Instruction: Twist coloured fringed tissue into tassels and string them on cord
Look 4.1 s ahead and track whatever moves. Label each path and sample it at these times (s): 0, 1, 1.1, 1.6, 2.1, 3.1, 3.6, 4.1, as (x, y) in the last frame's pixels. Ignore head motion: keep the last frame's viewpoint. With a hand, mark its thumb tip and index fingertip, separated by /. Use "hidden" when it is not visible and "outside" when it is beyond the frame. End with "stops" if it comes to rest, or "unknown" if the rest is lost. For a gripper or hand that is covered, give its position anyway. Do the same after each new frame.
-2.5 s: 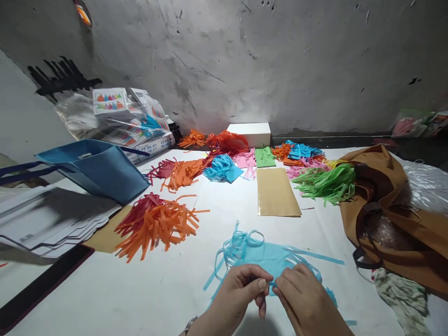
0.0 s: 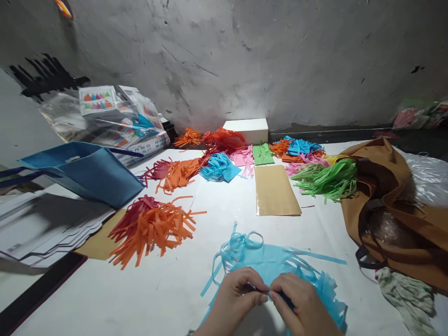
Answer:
light blue tissue tassel: (302, 301) (301, 300) (301, 300) (302, 301) (302, 299) (299, 298) (273, 298) (150, 216)
left hand: (272, 297)/(267, 296) (263, 291)/(266, 296) (264, 293)/(266, 298) (268, 289)/(267, 286) (265, 291)/(266, 292) (265, 283)/(264, 294) (260, 305)/(263, 299) (111, 204)/(109, 202)
right hand: (274, 292)/(273, 304) (270, 294)/(275, 307) (271, 294)/(275, 306) (277, 289)/(272, 295) (274, 287)/(275, 300) (273, 287)/(272, 292) unknown

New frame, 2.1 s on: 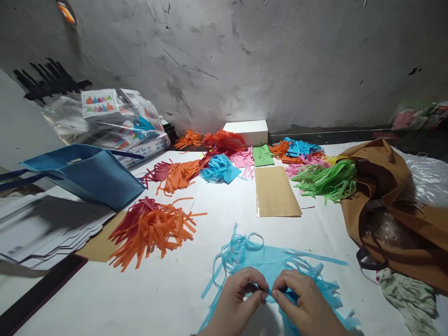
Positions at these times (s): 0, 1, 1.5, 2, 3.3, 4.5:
light blue tissue tassel: (302, 301) (300, 299) (274, 298) (152, 216) (151, 224) (151, 224)
light blue fringed tissue sheet: (270, 262) (270, 262) (270, 262) (270, 262) (276, 293) (272, 309)
left hand: (266, 293)/(266, 294) (266, 284)/(264, 295) (261, 306)/(264, 301) (111, 206)/(110, 204) (253, 314)/(267, 315) (256, 318)/(261, 326)

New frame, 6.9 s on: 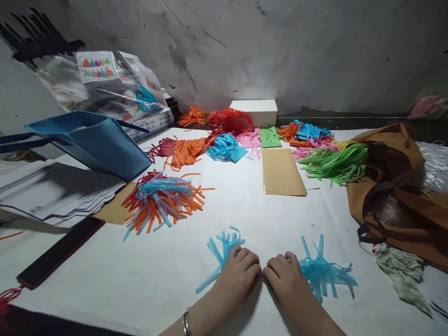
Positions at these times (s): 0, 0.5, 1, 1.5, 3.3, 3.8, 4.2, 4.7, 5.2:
light blue fringed tissue sheet: (262, 272) (272, 279) (273, 278) (276, 279) hidden hidden hidden (336, 246) (336, 251)
left hand: (254, 270)/(259, 278) (255, 271)/(260, 279) (263, 273)/(262, 280) (277, 280)/(276, 287) (353, 200)/(351, 206) (358, 203)/(360, 208) (364, 196)/(354, 199) (330, 229)/(319, 235) (315, 239)/(322, 243)
right hand: (269, 271)/(267, 282) (289, 281)/(283, 285) (288, 280)/(275, 281) (288, 278)/(278, 282) unknown

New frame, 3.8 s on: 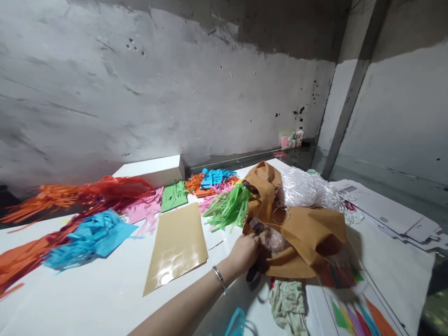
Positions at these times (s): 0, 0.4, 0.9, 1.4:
left hand: (257, 249)/(261, 252) (233, 259)/(234, 261) outside outside

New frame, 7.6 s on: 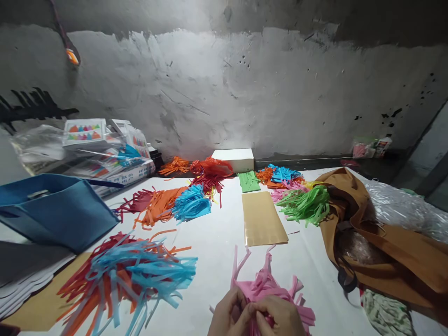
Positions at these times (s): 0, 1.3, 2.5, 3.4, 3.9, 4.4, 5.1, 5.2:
stack of pink fringed tissue: (266, 297) (259, 302) (261, 321) (200, 269) (224, 170) (233, 198) stops
pink fringed tissue sheet: hidden hidden hidden (323, 270) (307, 274) (287, 279) (313, 288) (307, 282)
left hand: (255, 302)/(246, 313) (253, 304)/(246, 317) (242, 314)/(252, 306) (181, 242)/(181, 241) (212, 163)/(213, 164) (274, 287)/(279, 238) (268, 289)/(272, 290) (258, 279)/(266, 277)
right hand: (260, 310)/(252, 316) (263, 310)/(252, 313) (271, 301)/(256, 304) (345, 257)/(340, 253) unknown

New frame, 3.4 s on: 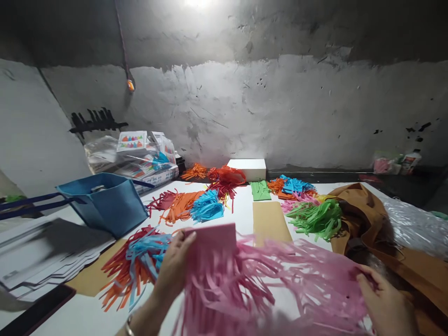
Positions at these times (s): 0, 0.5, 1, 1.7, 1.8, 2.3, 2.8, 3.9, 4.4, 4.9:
stack of pink fringed tissue: (214, 261) (238, 178) (245, 204) stops
pink fringed tissue sheet: (329, 285) (311, 284) (291, 284) (316, 297) (309, 288) outside (266, 334) (267, 332) outside (271, 330)
left hand: (202, 234)/(201, 235) (228, 171)/(229, 172) (277, 290)/(285, 245) (272, 292)/(276, 294) (263, 280)/(271, 280) outside/(234, 327) outside/(260, 331) outside outside outside

